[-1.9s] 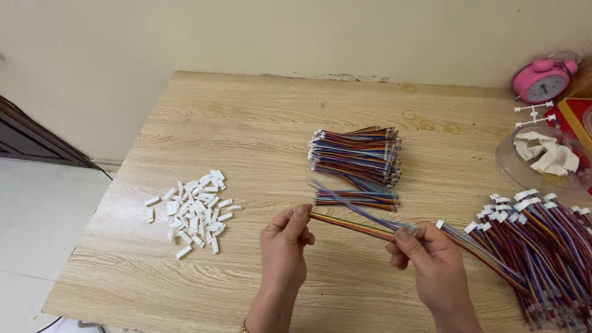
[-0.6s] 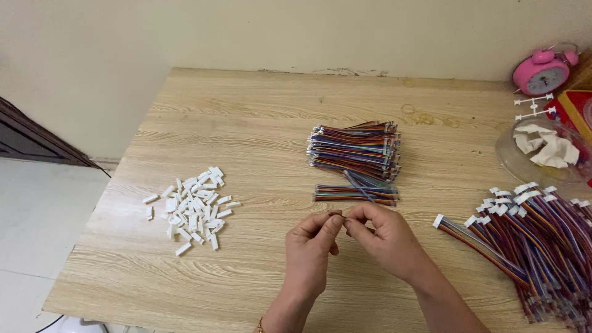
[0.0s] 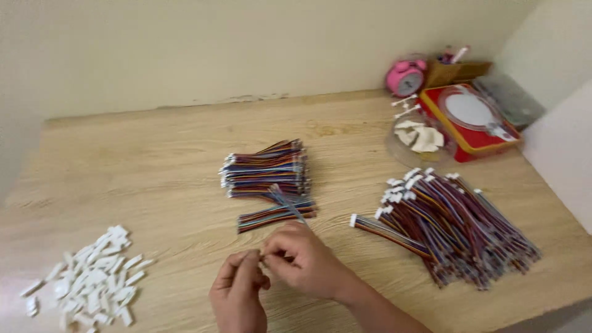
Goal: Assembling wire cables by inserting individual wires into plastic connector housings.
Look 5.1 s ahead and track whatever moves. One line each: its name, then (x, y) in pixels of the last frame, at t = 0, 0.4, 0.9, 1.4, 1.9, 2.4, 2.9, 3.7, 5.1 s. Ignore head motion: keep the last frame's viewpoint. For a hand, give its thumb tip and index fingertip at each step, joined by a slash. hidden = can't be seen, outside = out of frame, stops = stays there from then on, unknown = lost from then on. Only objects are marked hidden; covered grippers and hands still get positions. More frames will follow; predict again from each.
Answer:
multicolored wire bundle: (294, 215) (304, 216) (295, 213) (279, 227) (285, 216) (292, 213) (288, 213) (289, 218) (297, 219)
white plastic connector housing: hidden hidden hidden hidden hidden hidden hidden (241, 247) (253, 256)
left hand: (251, 257)/(251, 258) (251, 253)/(261, 256) (263, 260)/(272, 260) (254, 256)/(261, 258) (254, 252)/(259, 256) (177, 247)/(177, 243) (153, 256)/(153, 247) (243, 259)/(247, 253) (245, 258)/(252, 242)
right hand: (266, 257)/(271, 255) (272, 261)/(279, 259) (282, 262)/(288, 257) (270, 255)/(269, 260) (270, 253)/(269, 257) (269, 245)/(272, 250) (275, 246)/(276, 252) (274, 252)/(274, 259) (277, 261)/(283, 264)

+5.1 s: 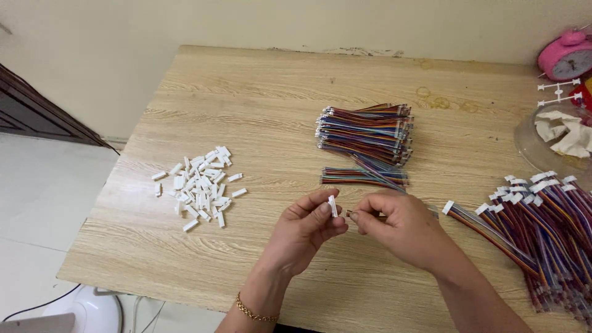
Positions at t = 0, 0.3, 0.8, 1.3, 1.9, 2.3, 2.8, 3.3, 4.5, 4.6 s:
multicolored wire bundle: (387, 183) (388, 187) (390, 188) (393, 188) (394, 187) (396, 187) (401, 189) (399, 191) (368, 205) (363, 203)
white plastic connector housing: (333, 206) (336, 209) (336, 209) (338, 210) (335, 208) (337, 210) (340, 210) (344, 210) (319, 200) (316, 200)
left hand: (326, 205)/(335, 193) (329, 208)/(338, 197) (331, 210)/(338, 199) (333, 211)/(339, 201) (332, 212)/(338, 200) (336, 214)/(340, 202) (338, 215)/(341, 201) (343, 216)/(347, 203) (316, 201)/(323, 190) (312, 201)/(319, 189)
right hand: (356, 217)/(360, 223) (352, 220)/(360, 224) (353, 220)/(358, 221) (356, 223)/(361, 224) (352, 219)/(358, 223) (356, 225)/(364, 224) (358, 223)/(364, 222) (359, 222)/(362, 223) (393, 196)/(385, 182) (388, 193)/(386, 179)

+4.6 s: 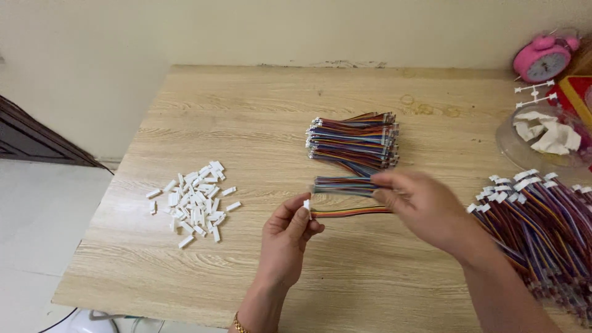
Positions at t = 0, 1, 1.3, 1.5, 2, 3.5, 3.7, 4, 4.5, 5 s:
multicolored wire bundle: (353, 208) (331, 210) (336, 201) (337, 196) (321, 193) (349, 211) (352, 214) (347, 205) (353, 216) (355, 223)
white plastic connector housing: (307, 207) (279, 210) (290, 198) hidden hidden hidden hidden hidden hidden hidden
left hand: (304, 208)/(310, 197) (273, 206)/(277, 199) (303, 206)/(303, 199) (343, 211)/(336, 205) (360, 211)/(360, 210) (303, 188)/(305, 191) (326, 195)/(329, 204) (334, 199)/(338, 203) (339, 202)/(345, 208) (326, 199)/(340, 209)
right hand: (376, 196)/(373, 183) (369, 212)/(368, 217) (369, 201)/(368, 211) (368, 204)/(368, 212) (365, 208)/(365, 215) (392, 214)/(390, 221) (367, 207)/(363, 194) (348, 206)/(345, 208) (349, 207)/(346, 210) (356, 213)/(362, 221)

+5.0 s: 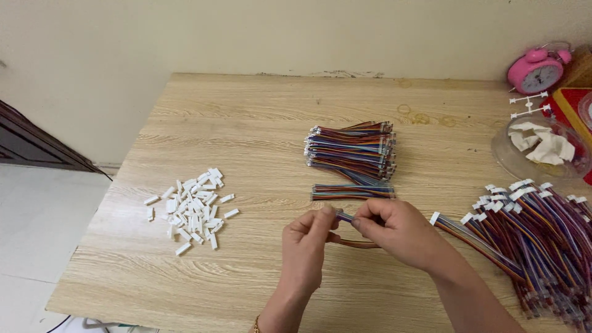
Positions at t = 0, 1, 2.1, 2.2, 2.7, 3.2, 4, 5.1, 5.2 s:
multicolored wire bundle: (352, 231) (362, 243) (363, 250) (364, 250) (370, 256) (371, 249) (369, 235) stops
white plastic connector housing: hidden hidden (337, 257) (335, 257) (336, 261) (330, 249) (332, 229) stops
left hand: (324, 207)/(338, 218) (333, 215)/(346, 215) (330, 212)/(344, 220) (334, 213)/(342, 222) (324, 215)/(332, 212) (328, 244)/(334, 242) (325, 222)/(337, 221) (325, 221)/(333, 232) (325, 222)/(333, 230)
right hand: (354, 222)/(360, 230) (352, 217)/(354, 226) (350, 220)/(354, 226) (348, 223)/(352, 228) (353, 216)/(357, 224) (357, 217)/(357, 224) (348, 232)/(354, 236) stops

